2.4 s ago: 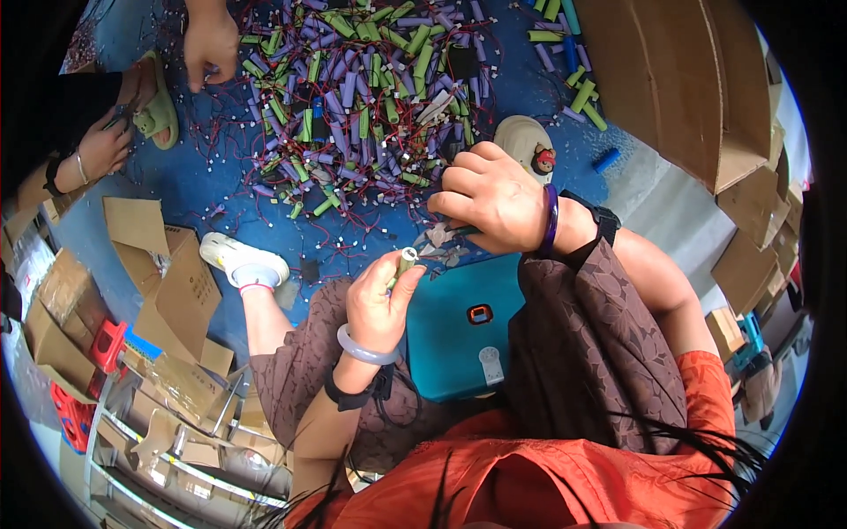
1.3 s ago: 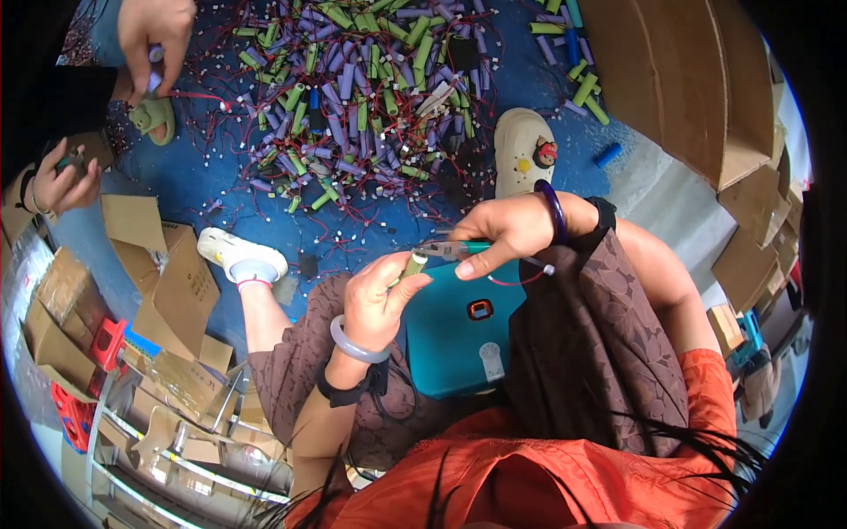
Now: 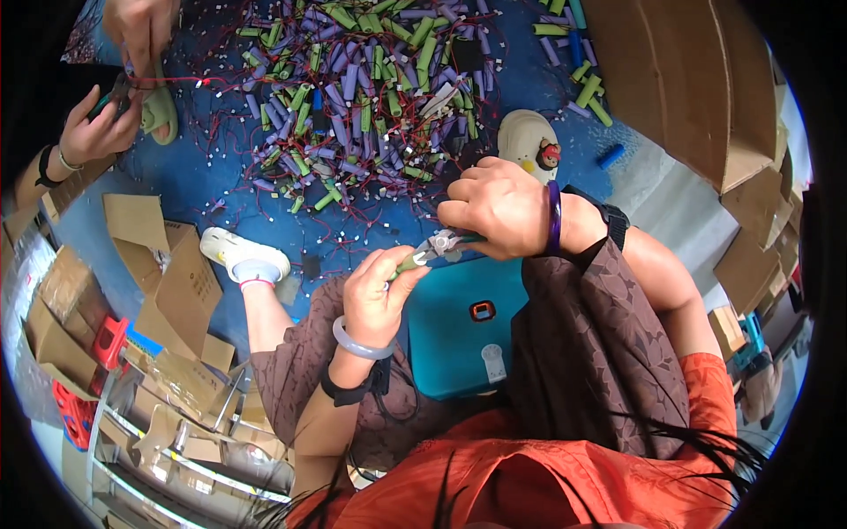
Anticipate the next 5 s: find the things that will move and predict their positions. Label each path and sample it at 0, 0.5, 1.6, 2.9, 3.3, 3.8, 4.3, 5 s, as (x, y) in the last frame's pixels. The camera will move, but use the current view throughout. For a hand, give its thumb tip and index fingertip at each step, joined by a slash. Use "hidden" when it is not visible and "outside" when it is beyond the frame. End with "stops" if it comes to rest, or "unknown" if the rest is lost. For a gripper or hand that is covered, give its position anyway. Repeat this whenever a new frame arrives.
green-handled cutting pliers: (450, 241) (460, 241) (476, 182) (493, 173) (497, 168) stops
handful of green and purple batteries: (408, 266) (417, 268) outside hidden hidden hidden hidden hidden
right hand: (467, 241)/(461, 220) (467, 250)/(467, 230) (472, 205)/(486, 199) (492, 205)/(489, 184) (491, 195)/(491, 185) (492, 194)/(492, 186) (490, 190)/(490, 183) (488, 187)/(490, 182)

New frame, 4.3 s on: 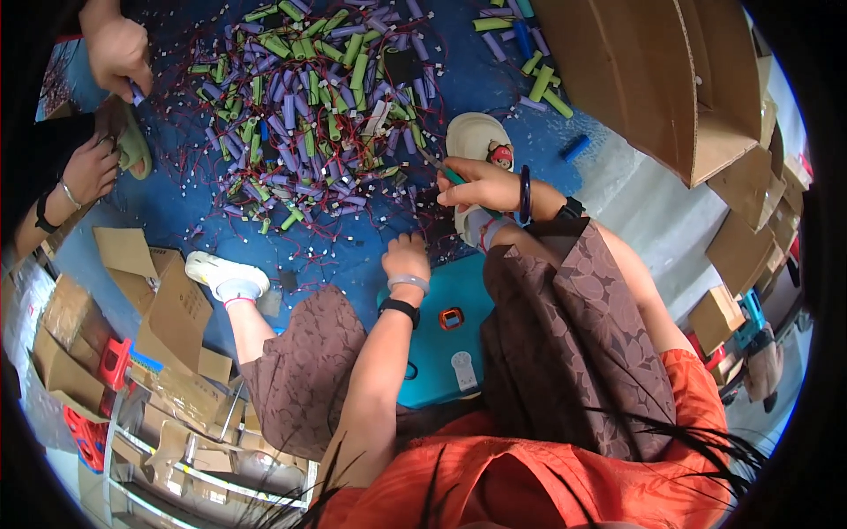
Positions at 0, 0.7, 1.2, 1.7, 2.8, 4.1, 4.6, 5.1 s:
green-handled cutting pliers: (447, 172) (449, 170) (449, 170) (459, 186) (484, 165) (451, 213) (485, 174) (380, 439)
pair of green and purple batteries: hidden (404, 214) (406, 215) (409, 215) hidden (389, 242) (352, 360) (336, 369)
left hand: (419, 254)/(413, 241) (403, 214)/(402, 198) (419, 192)/(423, 177) (407, 228)/(405, 220) (415, 218)/(412, 208) (395, 246)/(393, 226) (359, 360)/(357, 347) (352, 363)/(332, 363)
right hand: (439, 199)/(441, 190) (436, 197)/(441, 190) (437, 197)/(443, 191) (453, 234)/(445, 197) (474, 204)/(460, 188) (462, 225)/(449, 197) (495, 195)/(469, 158) (432, 441)/(376, 432)

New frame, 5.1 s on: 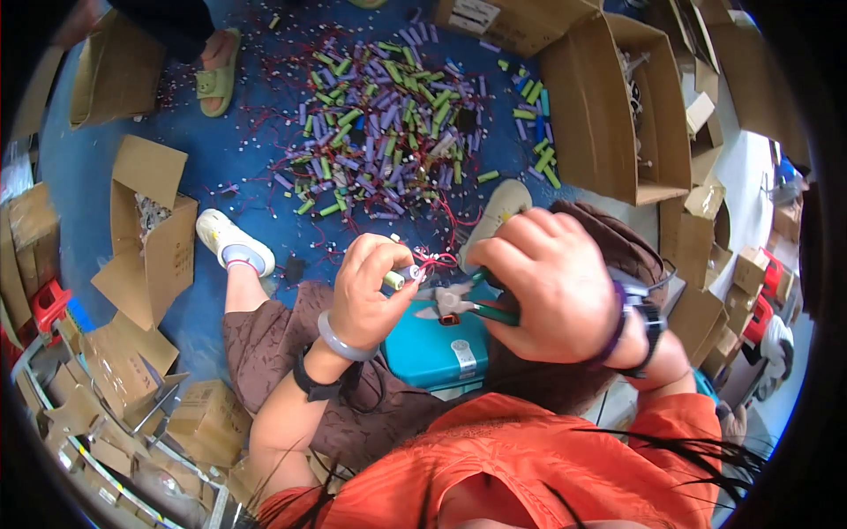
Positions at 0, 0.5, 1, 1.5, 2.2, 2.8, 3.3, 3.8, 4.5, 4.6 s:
green-handled cutting pliers: (463, 302) (441, 269) (433, 270) (436, 258) (465, 237) (459, 284) (435, 250) (434, 258) stops
pair of green and purple batteries: (401, 278) (384, 264) (382, 280) (386, 270) (393, 264) (393, 265) (364, 259) (370, 267) (380, 266) (379, 266)
left hand: (410, 281)/(410, 260) (395, 270)/(395, 252) (392, 278)/(392, 261) (404, 275)/(400, 246) (411, 267)/(403, 243) (404, 266)/(406, 238) (373, 262)/(373, 234) (380, 268)/(382, 241) (387, 276)/(394, 245) (388, 277)/(394, 247)
right hand: (500, 313)/(481, 263) (466, 281)/(460, 246) (458, 288)/(452, 253) (448, 279)/(451, 253) (463, 255)/(473, 225) (485, 293)/(483, 262) (456, 253)/(462, 225) (455, 263)/(460, 236) (447, 274)/(464, 248) (447, 275)/(464, 249)

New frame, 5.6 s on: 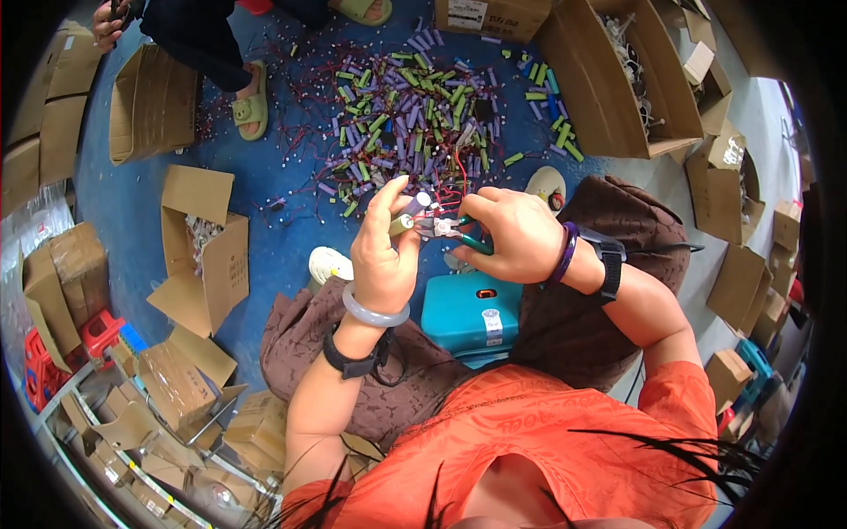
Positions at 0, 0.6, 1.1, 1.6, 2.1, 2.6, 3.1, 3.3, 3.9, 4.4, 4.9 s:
pair of green and purple batteries: (408, 216) (399, 204) (396, 201) (397, 199) (400, 201) (389, 212) (386, 209) (393, 210) (424, 222) (427, 220) (418, 218)
left hand: (415, 229)/(404, 180) (405, 223)/(384, 161) (399, 221)/(375, 158) (396, 220)/(380, 158) (402, 220)/(385, 160) (406, 210)/(396, 172) (392, 213)/(385, 178) (393, 216)/(392, 175) (419, 235)/(435, 182) (426, 243)/(435, 180) (430, 236)/(421, 173)

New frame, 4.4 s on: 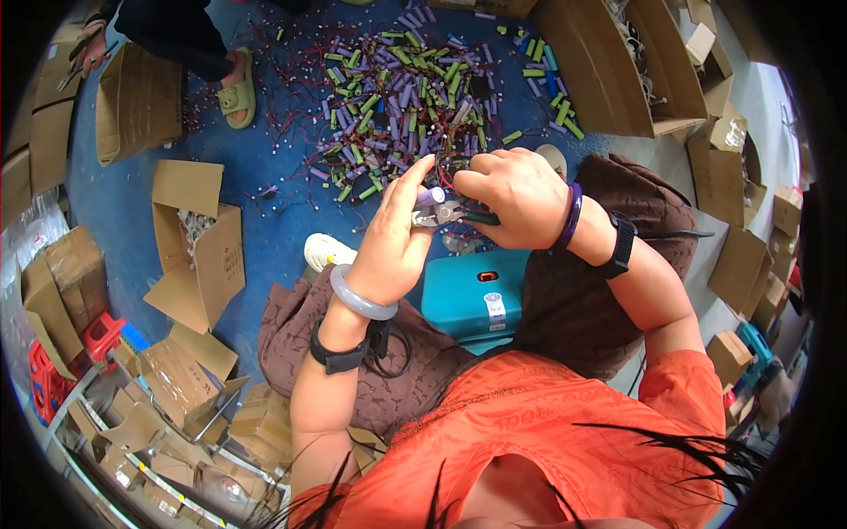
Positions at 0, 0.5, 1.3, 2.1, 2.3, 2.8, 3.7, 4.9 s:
green-handled cutting pliers: (458, 214) (455, 210) (462, 206) (465, 208) (466, 212) (500, 236) (461, 188) (503, 181)
pair of green and purple batteries: (425, 204) (415, 202) (418, 198) (428, 202) (427, 203) (418, 200) (446, 213) (449, 175)
left hand: (424, 228)/(432, 161) (428, 220)/(417, 154) (422, 213)/(414, 145) (428, 222)/(425, 151) (434, 216)/(426, 151) (429, 206)/(412, 148) (438, 213)/(432, 142) (459, 207)/(450, 180)
right hand: (479, 219)/(474, 194) (469, 229)/(457, 211) (487, 218)/(484, 188) (494, 215)/(494, 196) (480, 230)/(487, 214) (521, 257)/(509, 228) (443, 231)/(435, 197) (464, 190)/(474, 176)

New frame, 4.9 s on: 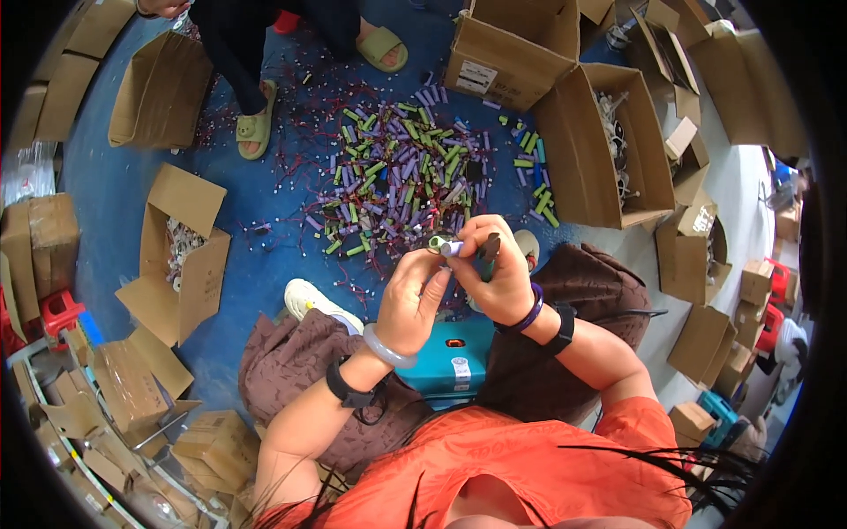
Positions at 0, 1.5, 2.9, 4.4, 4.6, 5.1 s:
green-handled cutting pliers: (488, 258) (464, 265) (465, 233) (452, 260) (452, 260) (474, 305)
pair of green and purple batteries: (445, 247) (428, 266) (409, 274) (408, 263) (406, 266) (391, 255)
left hand: (449, 275)/(444, 251) (430, 261)/(436, 250) (408, 258)/(420, 258) (426, 269)/(424, 235) (422, 267)/(420, 243) (405, 256)/(404, 230)
right hand: (455, 262)/(466, 251) (439, 285)/(448, 266) (462, 245)/(469, 227) (474, 273)/(469, 251) (471, 271)/(468, 252) (500, 312)/(489, 292)

